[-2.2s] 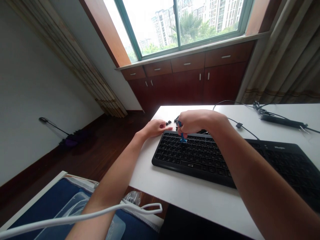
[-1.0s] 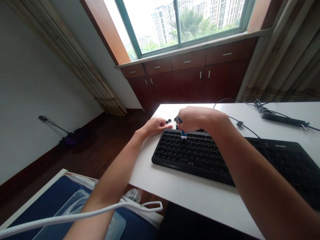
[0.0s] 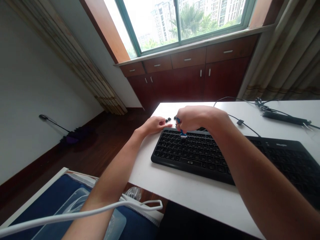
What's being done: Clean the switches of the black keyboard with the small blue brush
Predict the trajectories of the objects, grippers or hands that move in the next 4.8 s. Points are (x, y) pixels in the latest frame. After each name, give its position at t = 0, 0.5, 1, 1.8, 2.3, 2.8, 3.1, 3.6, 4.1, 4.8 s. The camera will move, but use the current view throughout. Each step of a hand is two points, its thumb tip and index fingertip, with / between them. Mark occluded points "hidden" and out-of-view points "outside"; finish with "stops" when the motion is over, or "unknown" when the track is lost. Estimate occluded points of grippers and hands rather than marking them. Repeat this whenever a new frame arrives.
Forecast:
small blue brush: (182, 131) (182, 132) (181, 132) (180, 133) (179, 137) (184, 131) (182, 133) stops
right hand: (186, 130)/(183, 131) (186, 131)/(183, 131) (184, 133)/(182, 134) (184, 134)/(181, 137) (182, 137)/(181, 141) (186, 130)/(184, 130) (182, 130)/(183, 130) (184, 134)/(182, 135) stops

